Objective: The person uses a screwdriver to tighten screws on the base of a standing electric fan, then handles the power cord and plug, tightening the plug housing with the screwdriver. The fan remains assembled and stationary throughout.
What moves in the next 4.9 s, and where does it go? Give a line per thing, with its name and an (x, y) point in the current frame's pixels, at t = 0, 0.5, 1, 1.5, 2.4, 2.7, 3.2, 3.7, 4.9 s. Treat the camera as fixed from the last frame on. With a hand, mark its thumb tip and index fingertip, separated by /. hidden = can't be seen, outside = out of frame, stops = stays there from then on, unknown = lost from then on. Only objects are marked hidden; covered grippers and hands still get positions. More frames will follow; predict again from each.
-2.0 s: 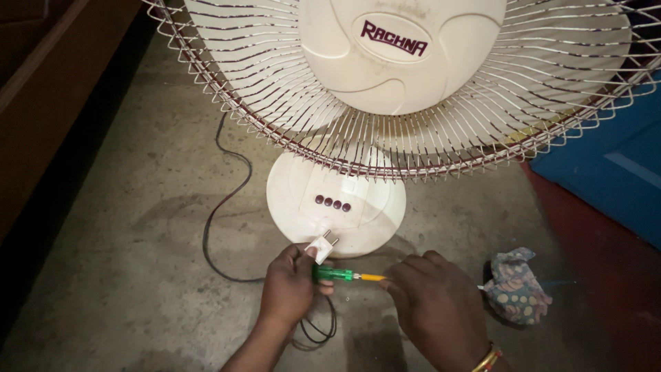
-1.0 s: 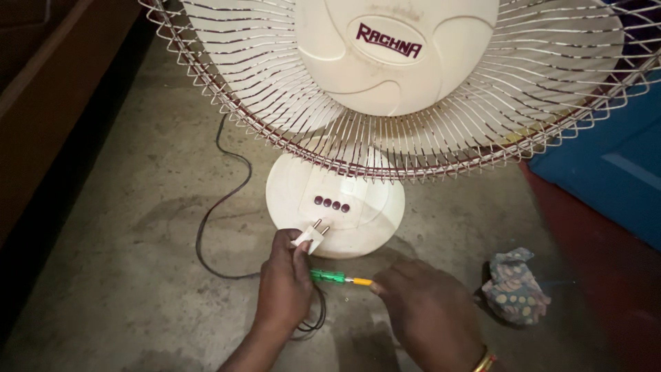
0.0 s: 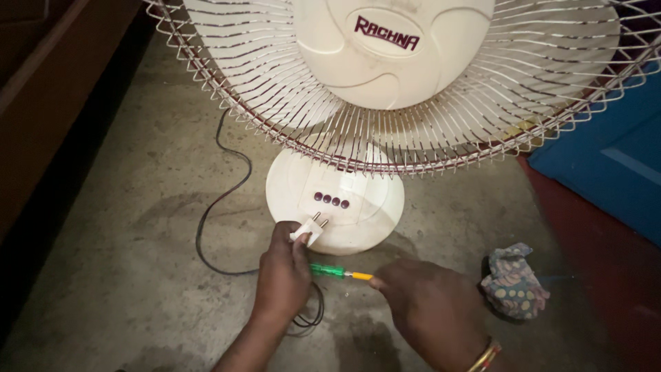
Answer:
green and yellow screwdriver: (366, 277) (357, 278) (355, 289) (353, 288) (354, 287) (354, 286) (361, 267) (405, 264) (409, 247)
white two-pin plug with cord: (310, 229) (305, 226) (308, 238) (301, 234) (308, 239) (310, 240) (302, 235) (317, 245) (319, 243)
left hand: (301, 236)/(299, 228) (296, 234)/(295, 231) (298, 241)/(299, 242) (293, 235)/(292, 235) (300, 241)/(297, 241) (302, 240)/(299, 241) (294, 239)/(298, 242) (312, 248)/(316, 251) (308, 246)/(318, 246)
right hand: (373, 281)/(381, 280) (370, 284)/(382, 284) (370, 295)/(372, 287) (371, 297)/(376, 295) (369, 310)/(370, 293) (366, 295)/(371, 291) (367, 293)/(389, 285) (380, 267)/(363, 271) (361, 304)/(360, 294)

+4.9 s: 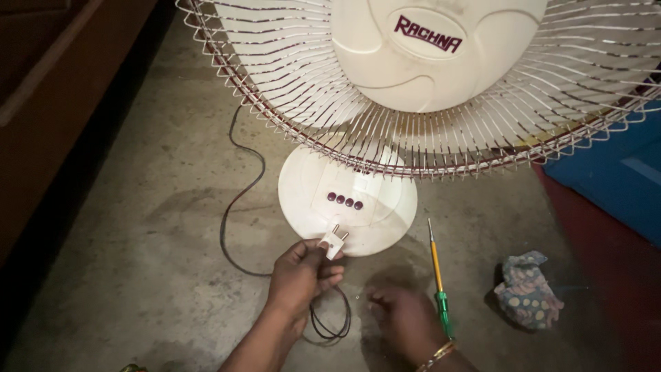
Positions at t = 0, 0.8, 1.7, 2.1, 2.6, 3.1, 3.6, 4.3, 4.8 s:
white two-pin plug with cord: (334, 243) (340, 247) (365, 266) (368, 274) (368, 273) (371, 275) (370, 272) stops
left hand: (323, 246)/(332, 246) (331, 249)/(332, 244) (363, 281)/(362, 262) (367, 291)/(363, 272) (368, 290)/(368, 269) (371, 291)/(366, 263) (369, 289)/(365, 262) stops
right hand: (375, 305)/(373, 295) (370, 291)/(370, 282) (397, 262)/(392, 256) (385, 274)/(383, 267) (380, 273)/(376, 269) (376, 278)/(379, 262) (384, 271)/(378, 260) (390, 264)/(377, 256) (393, 263)/(379, 253)

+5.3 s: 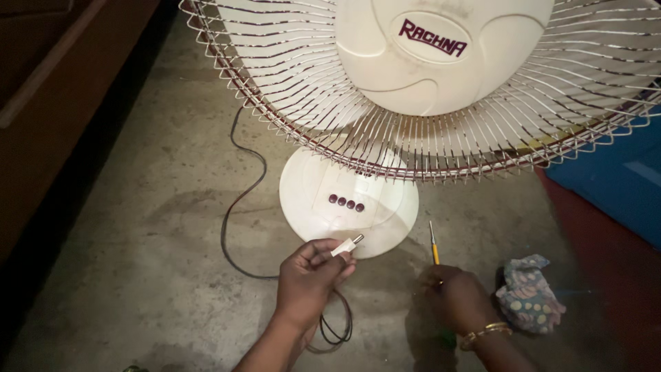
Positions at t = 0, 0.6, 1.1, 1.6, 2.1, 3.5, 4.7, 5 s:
green and yellow screwdriver: (436, 257) (436, 257) (436, 257) (436, 257) (436, 257) (380, 273) stops
white two-pin plug with cord: (345, 247) (340, 252) (363, 266) (369, 267) (352, 257) (309, 230) (314, 233) (314, 233)
left hand: (344, 257)/(343, 246) (332, 255)/(342, 249) (355, 271)/(363, 265) (362, 274)/(367, 269) (345, 262)/(351, 255) (301, 234)/(306, 231) (306, 236)/(311, 234) (306, 236)/(311, 235)
right hand: (425, 292)/(424, 284) (404, 285)/(407, 281) (378, 278)/(376, 269) (377, 278)/(380, 273) (412, 277)/(431, 279) (405, 293)/(413, 281) (402, 289)/(415, 275) (402, 289)/(415, 273)

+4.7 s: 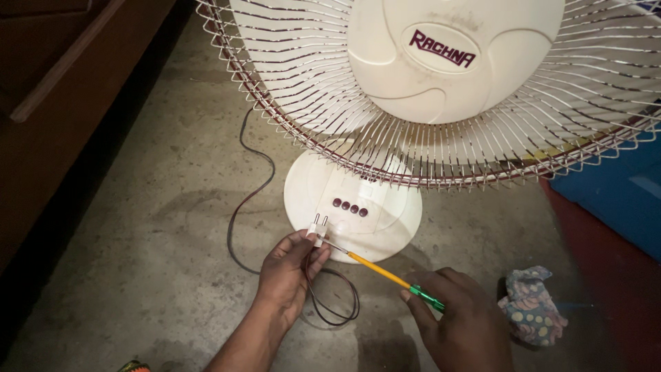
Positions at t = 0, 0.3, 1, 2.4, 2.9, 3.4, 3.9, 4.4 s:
right hand: (405, 293)/(418, 279) (405, 293)/(418, 277) (406, 292)/(418, 277) (413, 305)/(421, 280) (415, 303)/(417, 278) (416, 303)/(421, 280) (412, 299)/(421, 283) (408, 303)/(418, 283)

